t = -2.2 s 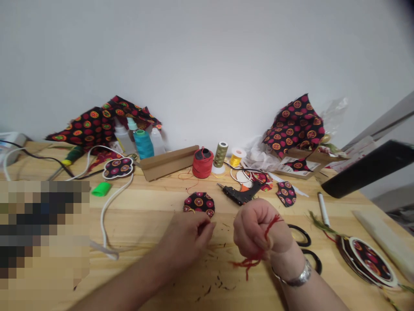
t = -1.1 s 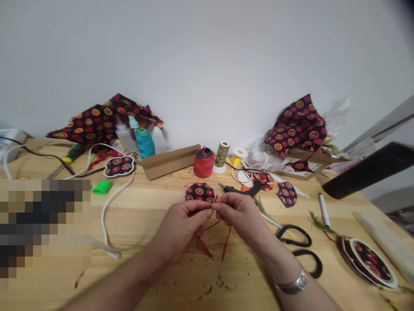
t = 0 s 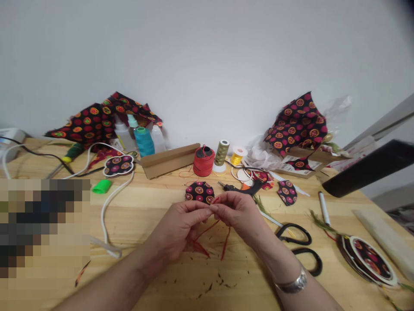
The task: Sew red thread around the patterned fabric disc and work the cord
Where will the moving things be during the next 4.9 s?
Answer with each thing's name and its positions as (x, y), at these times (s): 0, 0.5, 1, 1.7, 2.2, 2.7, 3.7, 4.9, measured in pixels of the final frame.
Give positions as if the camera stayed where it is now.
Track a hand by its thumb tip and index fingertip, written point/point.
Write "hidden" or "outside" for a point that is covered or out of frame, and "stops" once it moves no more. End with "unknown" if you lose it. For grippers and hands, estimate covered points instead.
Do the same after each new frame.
red cord: (212, 225) (207, 219) (195, 225) (194, 229) (194, 228) (192, 229) (208, 224) (208, 224)
left hand: (214, 211)/(215, 212) (210, 202)/(209, 203) (205, 199)/(205, 201) (203, 198)/(202, 200) (204, 198)/(204, 199) (206, 198)/(204, 201) (212, 204)/(214, 209) (212, 203)/(213, 210)
right hand: (210, 207)/(212, 207) (215, 202)/(209, 207) (206, 218)/(200, 224) unknown

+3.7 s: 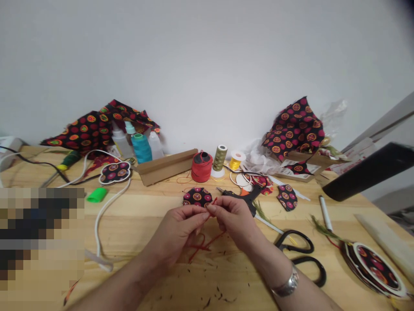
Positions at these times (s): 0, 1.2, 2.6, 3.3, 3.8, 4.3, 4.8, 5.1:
red cord: (206, 233) (206, 234) (205, 234) (202, 235) (202, 229) (205, 231) (217, 221) (221, 218)
left hand: (209, 212)/(212, 218) (210, 212)/(211, 219) (209, 211)/(210, 217) (208, 211)/(208, 221) (207, 212)/(210, 218) (208, 214)/(207, 219) (211, 219)/(218, 222) (212, 220)/(218, 228)
right hand: (207, 206)/(211, 212) (210, 208)/(211, 214) (209, 208)/(212, 215) (210, 208)/(209, 214) (212, 206)/(210, 213) (214, 205)/(212, 212) (214, 202)/(215, 212) (217, 200)/(222, 209)

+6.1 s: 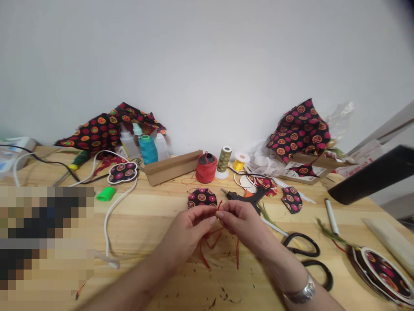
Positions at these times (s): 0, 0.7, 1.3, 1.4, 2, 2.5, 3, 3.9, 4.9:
red cord: (219, 233) (220, 233) (220, 232) (220, 233) (220, 233) (216, 229) (206, 233) (214, 235) (223, 242)
left hand: (218, 216)/(222, 210) (218, 217)/(219, 222) (217, 215)/(220, 219) (218, 215)/(221, 219) (216, 216)/(218, 220) (213, 210)/(212, 212) (210, 209)/(211, 210) (217, 214)/(220, 217) (218, 214)/(219, 217)
right hand: (216, 211)/(219, 218) (216, 213)/(217, 218) (215, 212)/(218, 216) (215, 211)/(218, 216) (216, 210)/(217, 217) (220, 210)/(219, 219) (210, 234)/(207, 241) (213, 212)/(216, 213) (217, 209)/(215, 214)

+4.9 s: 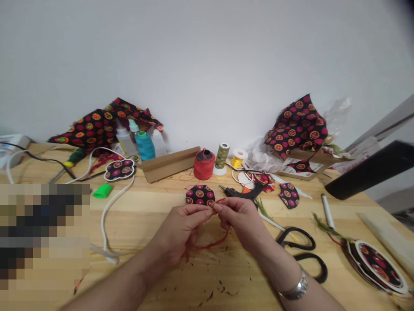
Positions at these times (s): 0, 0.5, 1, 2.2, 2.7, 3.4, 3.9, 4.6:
red cord: (220, 237) (220, 234) (215, 219) (219, 230) (223, 232) (222, 233) (218, 227) (209, 216)
left hand: (215, 210)/(216, 213) (214, 210)/(218, 213) (216, 215)/(217, 221) (210, 204)/(215, 199) (216, 214)/(221, 212) (215, 215)/(218, 217) (210, 207)/(210, 209) (206, 205)/(204, 208)
right hand: (214, 205)/(212, 210) (214, 206)/(217, 212) (221, 202)/(219, 207) (216, 211)/(222, 215) (214, 209)/(217, 214) (211, 211)/(216, 214) (215, 207)/(213, 213) (206, 240)/(202, 246)

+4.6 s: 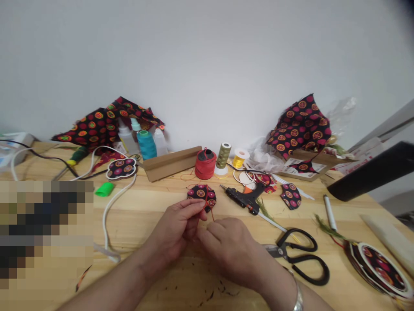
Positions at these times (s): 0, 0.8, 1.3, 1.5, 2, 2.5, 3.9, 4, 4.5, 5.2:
red cord: (211, 216) (216, 230) (217, 225) (217, 225) (217, 223) (216, 220) (217, 220) (216, 220) (218, 223) (220, 220)
left hand: (207, 204)/(206, 208) (216, 210)/(219, 213) (216, 208)/(218, 214) (216, 209)/(218, 215) (214, 209)/(215, 213) (215, 208)/(215, 217) (198, 197)/(203, 196) (207, 202)/(211, 193) (214, 210)/(221, 206) (216, 214)/(223, 215)
right hand: (207, 240)/(203, 246) (213, 206)/(216, 210) (217, 204)/(220, 211) (217, 204)/(220, 211) (213, 207)/(215, 211) (216, 207)/(218, 212) (221, 202)/(224, 209) (219, 204)/(222, 210) (216, 205)/(221, 213) (215, 210)/(218, 215)

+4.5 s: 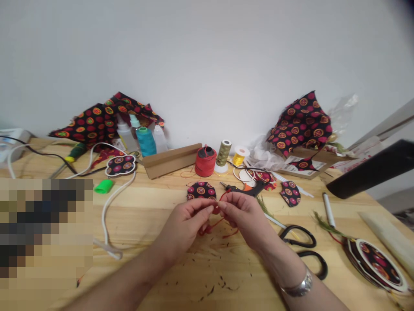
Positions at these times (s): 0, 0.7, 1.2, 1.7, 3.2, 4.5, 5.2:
red cord: (218, 219) (220, 217) (220, 217) (219, 217) (210, 205) (214, 210) (221, 209)
left hand: (215, 207)/(221, 203) (216, 211)/(223, 212) (217, 211)/(222, 213) (216, 212)/(222, 215) (210, 200)/(214, 202) (215, 208)/(220, 209) (218, 208)/(222, 210)
right hand: (217, 202)/(221, 209) (215, 206)/(218, 211) (215, 206)/(218, 212) (214, 206)/(216, 212) (224, 195)/(221, 196) (211, 205)/(212, 205) (220, 200)/(220, 207)

